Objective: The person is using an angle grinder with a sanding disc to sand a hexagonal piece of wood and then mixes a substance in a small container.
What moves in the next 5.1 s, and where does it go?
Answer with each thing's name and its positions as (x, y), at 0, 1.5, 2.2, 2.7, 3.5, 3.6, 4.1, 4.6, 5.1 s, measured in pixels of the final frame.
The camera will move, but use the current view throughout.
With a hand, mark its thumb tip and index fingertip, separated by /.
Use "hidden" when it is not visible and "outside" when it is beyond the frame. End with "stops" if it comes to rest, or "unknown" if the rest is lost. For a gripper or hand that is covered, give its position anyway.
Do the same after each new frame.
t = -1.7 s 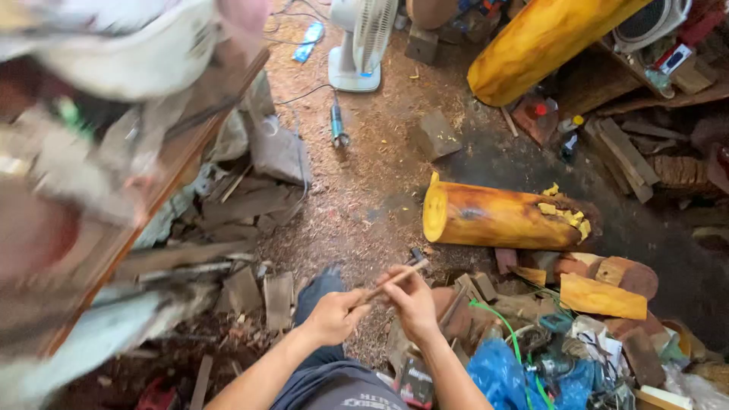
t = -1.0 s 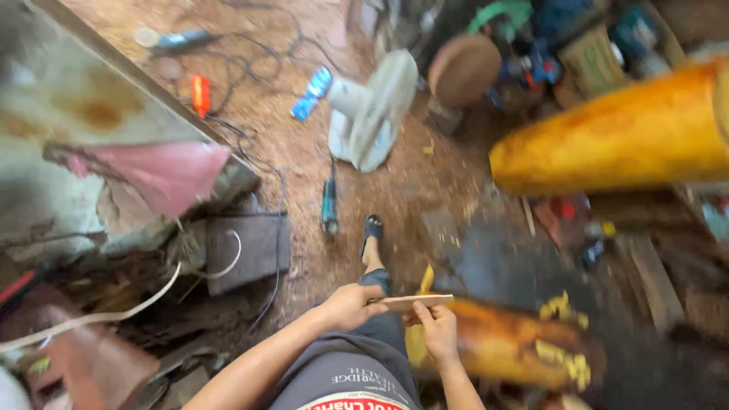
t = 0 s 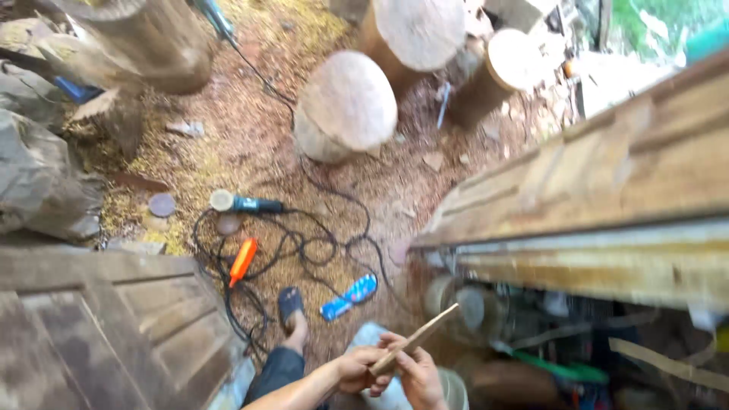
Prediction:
thin wooden stick: (415, 338) (233, 248) (230, 211) (232, 209) (240, 128) (242, 108) outside outside outside
teal angle grinder with sanding disc: (246, 204) (255, 217) (256, 184) (257, 175) (461, 94) (481, 93) (402, 26) outside outside
left hand: (387, 351)/(393, 374) (250, 232)/(250, 239) (258, 217)/(256, 216) (266, 218)/(271, 205) (241, 163)/(228, 154) (240, 136)/(232, 129) (141, 18)/(134, 22) outside outside
right hand: (401, 352)/(392, 342) (264, 226)/(265, 216) (274, 166)/(252, 173) (275, 149)/(255, 162) (452, 104)/(452, 108) (481, 103)/(478, 110) (403, 42)/(412, 44) outside outside

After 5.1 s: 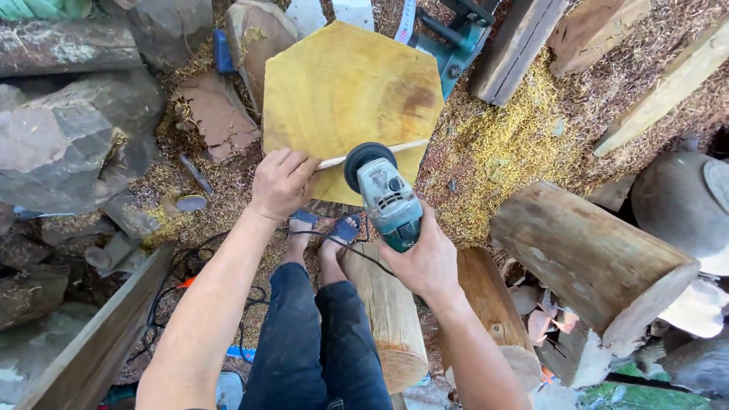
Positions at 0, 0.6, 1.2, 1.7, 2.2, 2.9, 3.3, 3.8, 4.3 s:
thin wooden stick: (339, 161) (363, 155) (360, 151) (341, 166) (360, 157) (345, 169) (363, 162) (347, 163) (354, 161)
teal angle grinder with sanding disc: (395, 216) (492, 195) (459, 186) (402, 202) (485, 171) (408, 192) (492, 179) (407, 212) (435, 189)
left hand: (316, 173)/(317, 160) (315, 178)/(317, 168) (307, 180)/(313, 169) (324, 182)/(317, 175) (324, 185)/(317, 176) (318, 183)/(324, 183) (321, 185)/(323, 177) (312, 189)/(314, 169) (313, 188)/(316, 169)
right hand: (380, 239)/(420, 199) (461, 203)/(504, 192) (436, 211)/(474, 184) (394, 229)/(429, 196) (459, 193)/(497, 176) (401, 220)/(428, 176) (466, 195)/(507, 169) (399, 237)/(431, 200) (422, 218)/(454, 178)

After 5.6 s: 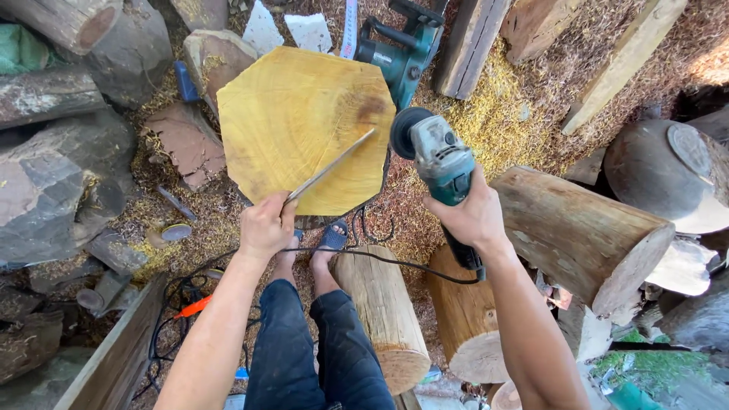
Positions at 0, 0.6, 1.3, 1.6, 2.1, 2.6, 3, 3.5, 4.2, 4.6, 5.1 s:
thin wooden stick: (327, 167) (313, 181) (324, 164) (318, 173) (332, 160) (322, 176) (316, 164) (328, 151) (315, 162) stops
teal angle grinder with sanding disc: (448, 178) (371, 190) (369, 212) (395, 180) (357, 207) (438, 171) (429, 192) (356, 208) (424, 168) (379, 186) (420, 168)
left hand: (293, 200)/(289, 194) (295, 203)/(294, 200) (284, 198)/(296, 208) (285, 199)/(296, 205) (288, 200)/(299, 202) (286, 201)/(292, 196) (290, 200)/(274, 177) (281, 193)/(278, 181) (273, 196)/(274, 182) (269, 201)/(274, 182) (284, 197)/(277, 191)
right hand: (426, 200)/(464, 170) (368, 220)/(390, 173) (371, 237)/(390, 191) (390, 209)/(413, 170) (365, 236)/(380, 191) (422, 195)/(462, 161) (412, 218)/(447, 181) (353, 239)/(379, 196) (408, 197)/(442, 163) (378, 216)/(405, 174) (405, 192)/(437, 158)

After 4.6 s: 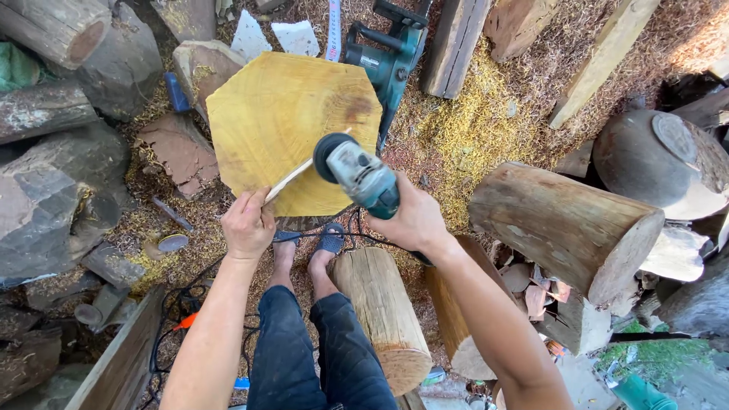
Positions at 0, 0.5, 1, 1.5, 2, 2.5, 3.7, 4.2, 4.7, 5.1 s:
thin wooden stick: (301, 169) (302, 169) (301, 173) (289, 181) (307, 169) (306, 170) (311, 196) (303, 187) (298, 216) (308, 209)
teal angle grinder with sanding disc: (370, 186) (409, 166) (386, 163) (346, 193) (437, 159) (396, 178) (461, 262) (456, 252) (349, 230) (392, 205)
left hand: (263, 206)/(267, 187) (278, 201)/(271, 195) (281, 201)/(275, 198) (280, 201)/(276, 205) (272, 205)/(270, 190) (266, 210)/(272, 183) (328, 171)/(361, 167) (286, 213)/(289, 213) (288, 238)/(292, 244) (287, 238)/(286, 234)
right hand: (370, 215)/(395, 173) (395, 190)/(425, 156) (376, 196)/(401, 156) (349, 222)/(368, 180) (416, 180)/(448, 153) (382, 203)/(410, 168) (441, 272)/(466, 252) (432, 265)/(460, 242) (358, 256)/(368, 214) (384, 230)/(408, 190)

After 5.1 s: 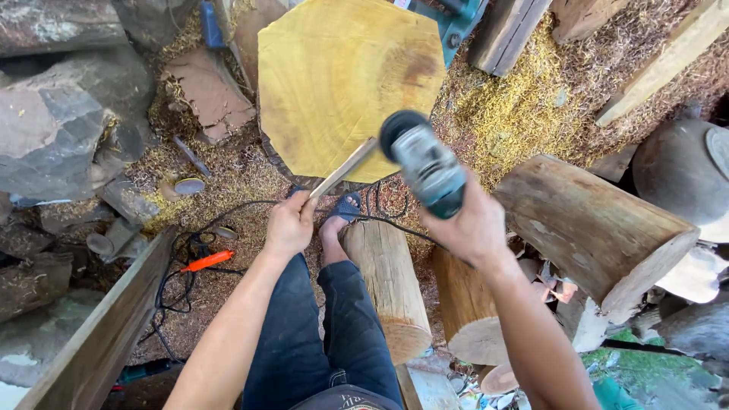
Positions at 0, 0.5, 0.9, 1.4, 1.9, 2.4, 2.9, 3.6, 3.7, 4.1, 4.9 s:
thin wooden stick: (338, 173) (343, 174) (344, 178) (346, 183) (341, 186) (337, 189) (335, 186) (332, 187) (336, 184) (339, 174) (336, 183)
teal angle grinder with sanding disc: (435, 182) (450, 188) (392, 231) (452, 188) (448, 184) (417, 203) (383, 228) (391, 210) (419, 194) (416, 218) (444, 177)
left hand: (314, 199)/(312, 195) (310, 207)/(309, 192) (320, 200)/(323, 208) (321, 201)/(318, 215) (318, 202)/(317, 218) (318, 205)/(315, 213) (316, 210)/(316, 211) (311, 208)/(309, 204) (310, 209)/(308, 202) (308, 202)/(305, 188) (306, 202)/(304, 217)
right hand: (422, 207)/(454, 168) (435, 215)/(471, 184) (393, 256)/(416, 211) (434, 211)/(467, 177) (437, 215)/(464, 176) (414, 229)/(437, 189) (393, 252)/(408, 207) (394, 241)/(412, 196) (415, 225)/(439, 185) (411, 246)/(438, 204) (431, 205)/(460, 170)

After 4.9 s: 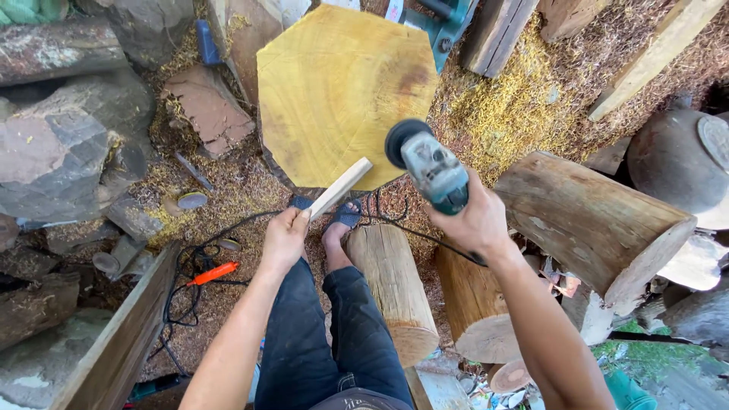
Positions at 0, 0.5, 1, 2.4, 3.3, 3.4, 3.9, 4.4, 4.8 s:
thin wooden stick: (335, 191) (332, 186) (331, 189) (320, 178) (245, 200) (242, 225) (365, 187) (346, 207) outside
teal angle grinder with sanding disc: (440, 182) (419, 187) (415, 182) (405, 197) (405, 213) (427, 207) (377, 141) (380, 114) (404, 54)
left hand: (307, 212)/(306, 226) (304, 211)/(303, 218) (303, 213)/(300, 216) (287, 209)/(289, 182) (249, 241)/(249, 242) (243, 270)/(268, 284) (377, 229)/(359, 221) (351, 237)/(333, 239) outside
right hand: (429, 210)/(455, 175) (415, 217)/(436, 172) (412, 217)/(431, 173) (399, 218)/(427, 185) (404, 227)/(400, 191) (443, 219)/(400, 192) (404, 114)/(349, 115) (372, 113)/(388, 108) (374, 71)/(433, 56)

